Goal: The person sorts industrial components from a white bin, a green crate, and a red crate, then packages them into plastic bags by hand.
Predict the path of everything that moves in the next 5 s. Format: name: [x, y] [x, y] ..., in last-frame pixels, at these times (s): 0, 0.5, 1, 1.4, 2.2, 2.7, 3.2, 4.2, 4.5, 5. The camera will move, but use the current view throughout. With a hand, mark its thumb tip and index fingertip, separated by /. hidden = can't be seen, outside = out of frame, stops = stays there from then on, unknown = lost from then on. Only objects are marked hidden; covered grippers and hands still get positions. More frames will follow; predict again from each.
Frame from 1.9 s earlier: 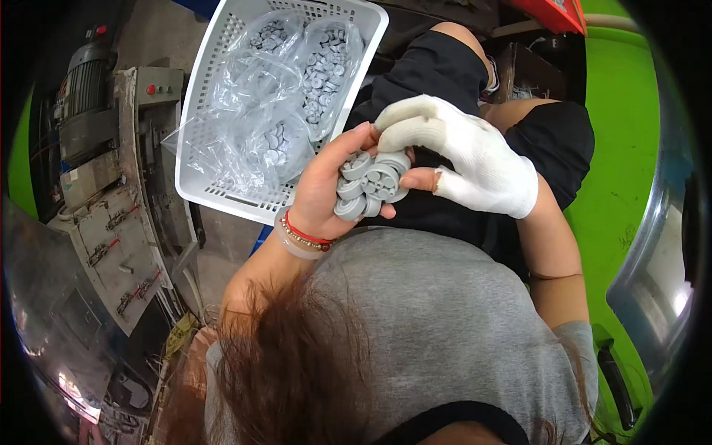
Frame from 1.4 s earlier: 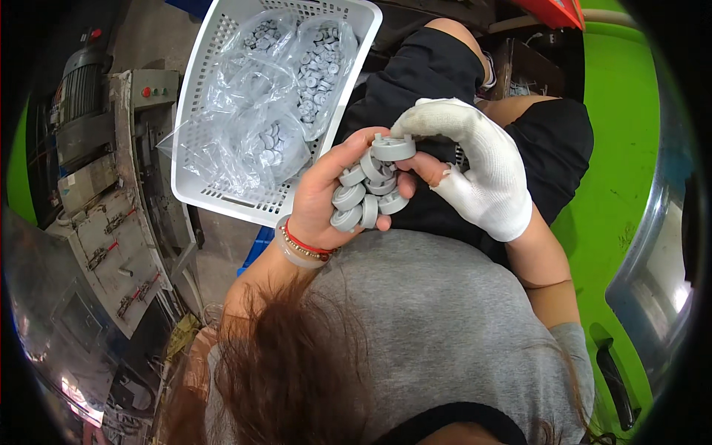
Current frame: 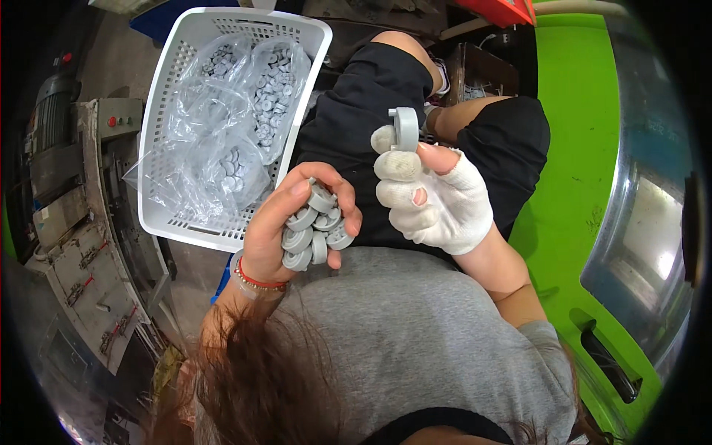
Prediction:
handful of gray plastic wheels: [315, 230] [311, 236] [321, 240] [316, 240] [316, 230] [315, 231] [323, 241] [325, 248] [316, 222] [299, 219]
gray plastic wheel: [405, 129] [405, 154] hidden hidden hidden hidden hidden hidden hidden hidden
gray plastic wheel: hidden [319, 193] [329, 186] [330, 193] [384, 161] [393, 154] hidden hidden hidden hidden
gray plastic wheel: hidden hidden hidden hidden hidden hidden [318, 210] [338, 194] [378, 151] [342, 118]
left hand: [298, 181]/[336, 177] [296, 185]/[337, 167] [315, 184]/[334, 161] [306, 181]/[355, 174] [291, 173]/[338, 170] [291, 172]/[339, 169] [294, 161]/[352, 171] [299, 179]/[369, 190] [290, 167]/[330, 158] [268, 175]/[300, 166]
right hand: [424, 142]/[382, 137] [444, 156]/[378, 163] [347, 215]/[347, 188] [349, 212]/[333, 185] [388, 150]/[358, 173] [404, 139]/[371, 176] [355, 220]/[336, 194] [356, 212]/[346, 177] [388, 142]/[384, 171] [360, 109]/[343, 125]

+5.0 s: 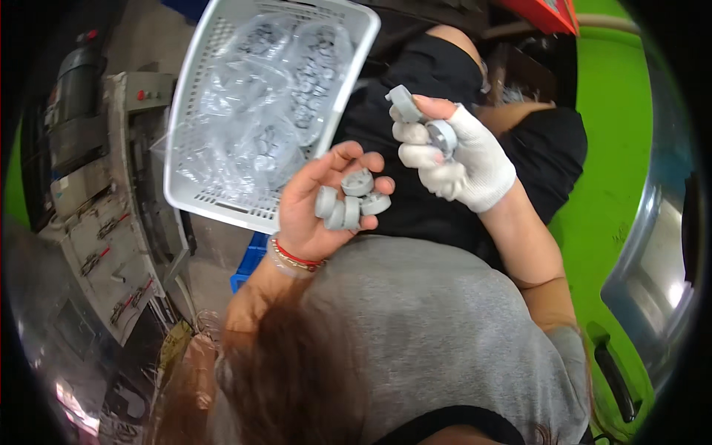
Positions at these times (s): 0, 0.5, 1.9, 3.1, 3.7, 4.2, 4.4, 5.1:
handful of gray plastic wheels: [350, 201] [306, 213] [368, 202] [364, 158] [349, 168] [359, 176] stops
gray plastic wheel: hidden hidden [385, 164] [489, 136] hidden hidden hidden hidden
gray plastic wheel: hidden hidden hidden [376, 149] [404, 152] [415, 164] [415, 167] hidden
left hand: [321, 153]/[357, 147] [281, 176]/[299, 165] [335, 148]/[408, 152] [367, 178]/[375, 121] [394, 170]/[380, 123] [412, 190]/[408, 134] [412, 188]/[403, 138] [321, 130]/[357, 97]
right hand: [422, 99]/[405, 112] [294, 21]/[304, 27] [412, 179]/[409, 141] [512, 140]/[452, 113] [419, 177]/[423, 144] [433, 143]/[398, 174] [424, 143]/[385, 173] [383, 179]/[383, 152]

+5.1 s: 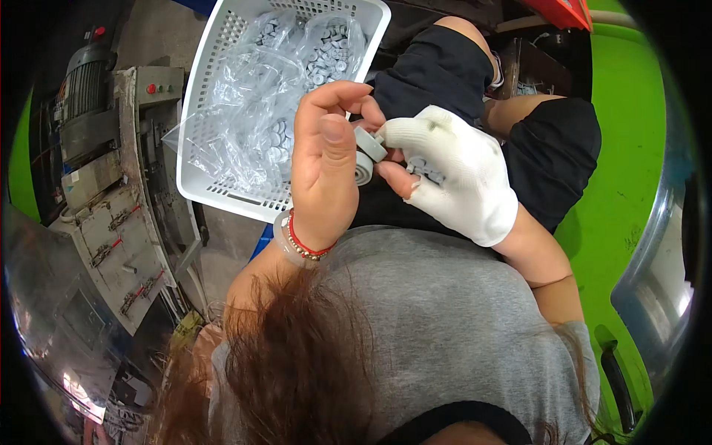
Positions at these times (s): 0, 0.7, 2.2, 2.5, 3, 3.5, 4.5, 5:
handful of gray plastic wheels: [362, 167] [360, 181] [341, 149] [340, 158] [360, 178] [348, 169] hidden hidden
gray plastic wheel: [369, 144] [390, 138] hidden hidden hidden hidden hidden hidden
gray plastic wheel: hidden hidden [359, 166] [378, 134] [380, 142] [420, 134] hidden hidden
gray plastic wheel: hidden hidden hidden hidden hidden hidden [386, 155] [407, 149]
left hand: [323, 120]/[362, 86] [338, 116]/[411, 118] [317, 233]/[313, 83] [354, 152]/[369, 114] [324, 128]/[407, 137] [413, 168]/[398, 103] [390, 167]/[357, 95] [411, 200]/[396, 111]
right hand: [390, 171]/[390, 143] [414, 161]/[409, 121] [392, 174]/[376, 145] [416, 152]/[407, 125] [418, 170]/[409, 132] [430, 107]/[390, 150] [406, 181]/[400, 137] [429, 129]/[392, 161]

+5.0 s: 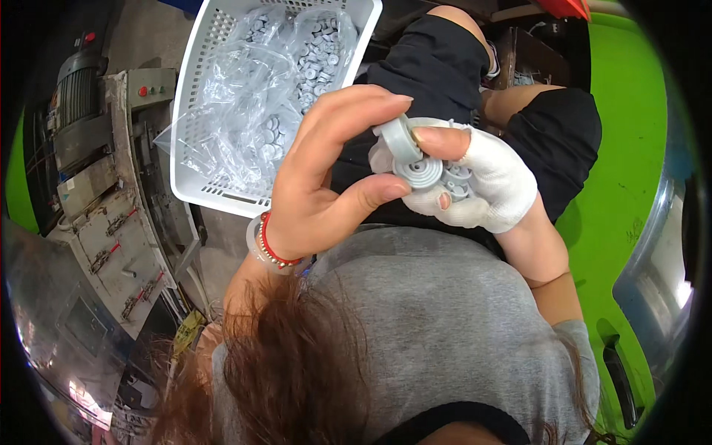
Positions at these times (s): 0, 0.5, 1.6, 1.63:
gray plastic wheel: [399, 140] [357, 118] hidden hidden
left hand: [406, 195]/[386, 100] [326, 84]/[385, 67] [250, 57]/[229, 48] [255, 66]/[229, 55]
right hand: [423, 118]/[385, 154] [369, 143]/[367, 98] [495, 90]/[491, 79] [494, 88]/[491, 77]

